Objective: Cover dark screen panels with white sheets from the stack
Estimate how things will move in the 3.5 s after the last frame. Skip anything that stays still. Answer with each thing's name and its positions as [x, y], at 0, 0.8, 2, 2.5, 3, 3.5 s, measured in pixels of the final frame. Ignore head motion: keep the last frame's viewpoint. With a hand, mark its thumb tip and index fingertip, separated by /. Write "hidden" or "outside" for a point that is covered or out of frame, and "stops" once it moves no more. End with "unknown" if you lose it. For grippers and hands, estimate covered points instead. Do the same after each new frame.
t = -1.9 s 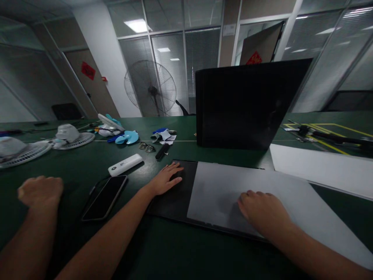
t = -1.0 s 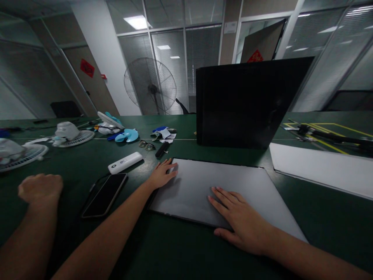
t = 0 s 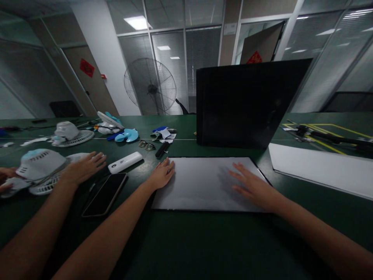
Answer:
grey-white film sheet: [211, 184] [166, 194] stops
translucent white sheet: [323, 167] [329, 171] [231, 183] [231, 183] [230, 182] [222, 183]
left hand: [172, 170]/[175, 163] [173, 171]/[175, 163] [177, 171]/[174, 163] [177, 170]/[175, 160] [180, 174]/[178, 155] [178, 173]/[180, 170]
right hand: [237, 187]/[231, 172] [277, 170]/[281, 175] [222, 208]/[216, 187] unknown

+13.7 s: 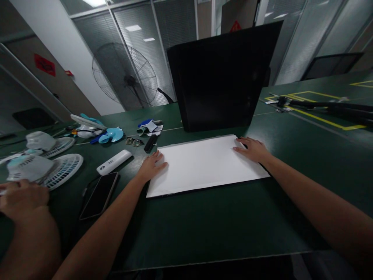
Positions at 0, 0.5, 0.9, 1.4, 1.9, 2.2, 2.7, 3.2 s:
thin translucent film sheet: [201, 162] [201, 163] [202, 163] [201, 166] [193, 173] stops
right hand: [234, 147]/[236, 140] [235, 147]/[236, 141] [239, 146]/[238, 141] [240, 147]/[237, 142] [218, 181]/[208, 169] [213, 192]/[200, 179] [213, 192]/[205, 186] [222, 187]/[209, 191]

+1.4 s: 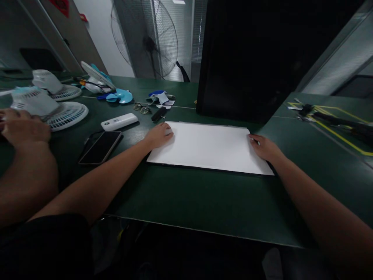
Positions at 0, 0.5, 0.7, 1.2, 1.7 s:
right hand: [251, 141]/[248, 136] [223, 164]/[215, 151] [215, 173]/[205, 157] [216, 172]/[210, 164] [226, 170]/[215, 168]

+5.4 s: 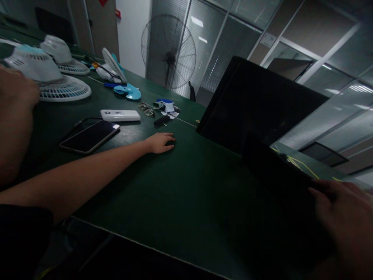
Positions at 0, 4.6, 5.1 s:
dark screen panel: [286, 198] [218, 173] [218, 173]

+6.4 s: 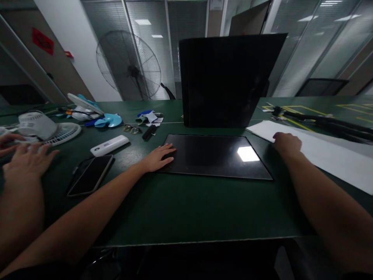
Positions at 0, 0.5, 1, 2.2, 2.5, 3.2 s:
grey-white film sheet: [318, 154] [314, 152] hidden [204, 160] [207, 157] [210, 155]
right hand: [275, 142]/[275, 139] [267, 140]/[274, 137] unknown

